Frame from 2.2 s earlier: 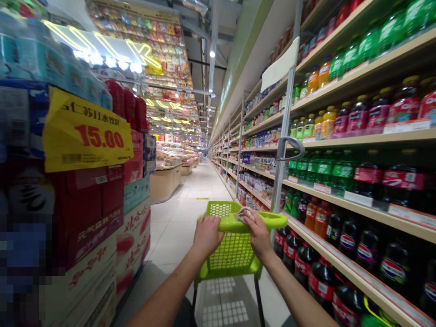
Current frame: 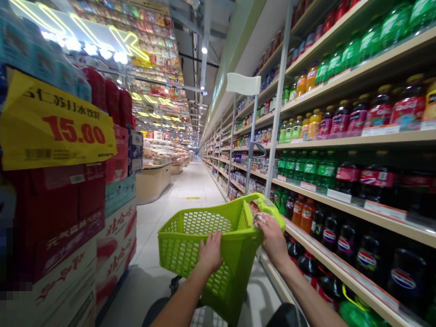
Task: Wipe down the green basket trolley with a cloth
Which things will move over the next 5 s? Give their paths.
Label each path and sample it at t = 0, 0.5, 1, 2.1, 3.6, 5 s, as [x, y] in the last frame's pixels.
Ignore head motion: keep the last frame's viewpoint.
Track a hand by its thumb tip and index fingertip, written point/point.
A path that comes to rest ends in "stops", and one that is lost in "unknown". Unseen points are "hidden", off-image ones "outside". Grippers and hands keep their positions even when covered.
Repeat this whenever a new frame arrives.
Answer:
green basket trolley: [211, 251] [213, 251] [213, 252] [215, 252] [220, 249] [221, 251]
small whitish cloth: [259, 219] [261, 219] [261, 242] [263, 245] [271, 226] [267, 220]
left hand: [218, 261]/[222, 232] [215, 264]/[220, 235] [217, 265]/[223, 236] [212, 265]/[214, 236] [209, 267]/[215, 239] [210, 271]/[215, 242]
right hand: [261, 230]/[251, 221] [264, 232]/[254, 223] [271, 260]/[257, 249] [271, 259]/[259, 248] [278, 247]/[267, 234] [269, 229]/[259, 223]

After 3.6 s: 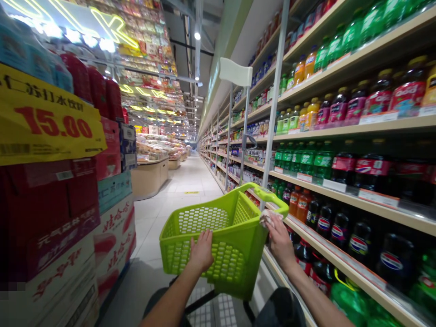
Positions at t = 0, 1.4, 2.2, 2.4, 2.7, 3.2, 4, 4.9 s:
small whitish cloth: [268, 218] [264, 212] [232, 223] [226, 230] [230, 230] [212, 233] [200, 240] [196, 238]
left hand: [207, 260]/[212, 233] [208, 263]/[213, 235] [210, 257]/[210, 233] [228, 247]/[225, 223] [234, 238]/[232, 224] [208, 238]/[213, 225] [198, 251]/[202, 232] [196, 242]/[201, 231]
right hand: [274, 239]/[264, 227] [265, 222]/[256, 216] [237, 231]/[227, 217] [231, 234]/[225, 215] [231, 230]/[231, 234] [239, 226]/[241, 230] [236, 234]/[236, 233] [235, 238]/[232, 235]

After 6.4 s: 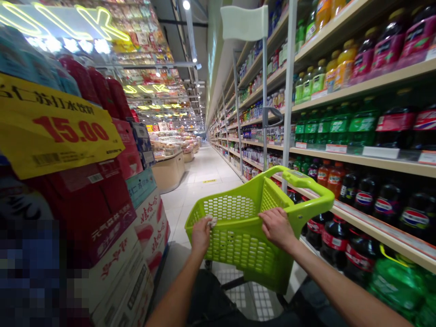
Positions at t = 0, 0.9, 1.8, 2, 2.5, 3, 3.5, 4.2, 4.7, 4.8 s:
small whitish cloth: [209, 222] [200, 221] [197, 224] [234, 219] [245, 218] [258, 214] [267, 211] [204, 224] [191, 223] [196, 226]
left hand: [206, 225]/[211, 219] [200, 231]/[198, 220] [197, 230]/[200, 219] [229, 226]/[234, 215] [240, 225]/[245, 213] [253, 221]/[259, 211] [263, 218]/[269, 208] [201, 231]/[206, 219] [188, 234]/[190, 222] [192, 237]/[195, 226]
right hand: [263, 222]/[258, 215] [263, 221]/[257, 215] [277, 214]/[271, 210] [276, 215]/[270, 211] [277, 215]/[269, 210] [287, 210]/[280, 201] [290, 210]/[282, 200] [280, 214]/[272, 206] stops

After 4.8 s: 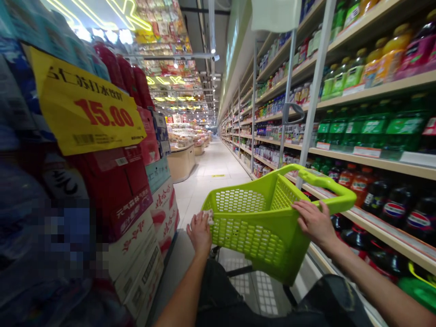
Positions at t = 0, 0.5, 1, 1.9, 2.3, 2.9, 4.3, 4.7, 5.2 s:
small whitish cloth: [208, 217] [220, 225] [235, 231] [259, 233] [256, 225] [272, 222] [259, 211] [281, 209] [298, 210]
left hand: [204, 227]/[207, 217] [216, 234]/[222, 223] [228, 239]/[238, 230] [258, 224]/[269, 224] [229, 226]/[233, 210] [269, 240]/[267, 239] [242, 232]/[243, 209] [242, 234]/[243, 210] [245, 235]/[246, 210]
right hand: [300, 215]/[291, 207] [300, 215]/[290, 207] [301, 215]/[290, 206] [262, 245]/[258, 225] [256, 235]/[248, 232] [275, 224]/[269, 210] [263, 230]/[254, 224] [286, 230]/[274, 223] [304, 230]/[290, 223]

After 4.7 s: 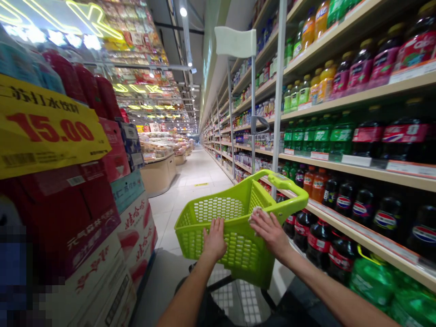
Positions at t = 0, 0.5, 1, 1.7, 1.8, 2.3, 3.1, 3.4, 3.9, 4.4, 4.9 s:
small whitish cloth: [255, 215] [269, 214] [284, 199] [280, 240] [293, 215] [295, 201] [281, 217] [277, 221] [277, 199] [285, 195] [286, 195]
right hand: [260, 235]/[250, 230] [275, 233]/[263, 228] [289, 207]/[276, 201] [289, 248]/[277, 244] [298, 229]/[286, 220] [301, 220]/[289, 210] [290, 233]/[278, 225] [284, 232]/[271, 226] [286, 213]/[273, 209] [292, 205]/[280, 201] [291, 205]/[279, 197]

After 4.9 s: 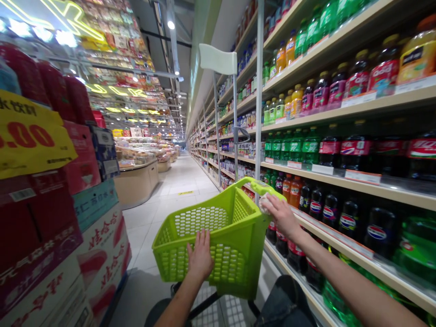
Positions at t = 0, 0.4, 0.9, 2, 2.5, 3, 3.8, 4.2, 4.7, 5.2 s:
green basket trolley: [215, 238] [222, 237] [227, 232] [225, 233] [224, 228] [222, 225] [225, 226] [228, 225] [224, 224] [223, 221]
small whitish cloth: [265, 202] [264, 200] [264, 202] [242, 215] [225, 224] [221, 230] [243, 266] [237, 267] [223, 257] [237, 241]
left hand: [205, 259]/[207, 230] [217, 260]/[218, 231] [220, 259]/[219, 232] [196, 264]/[195, 238] [217, 268]/[213, 239] [216, 277]/[212, 244] [208, 268]/[209, 242] [203, 268]/[210, 242] [202, 258]/[211, 241] [212, 255]/[218, 241]
right hand: [269, 211]/[259, 204] [270, 211]/[259, 205] [265, 212]/[256, 206] [250, 226]/[238, 218] [232, 231]/[221, 226] [225, 241]/[216, 236] [247, 278]/[236, 274] [240, 270]/[229, 267] [228, 271]/[218, 267] [244, 261]/[234, 253]

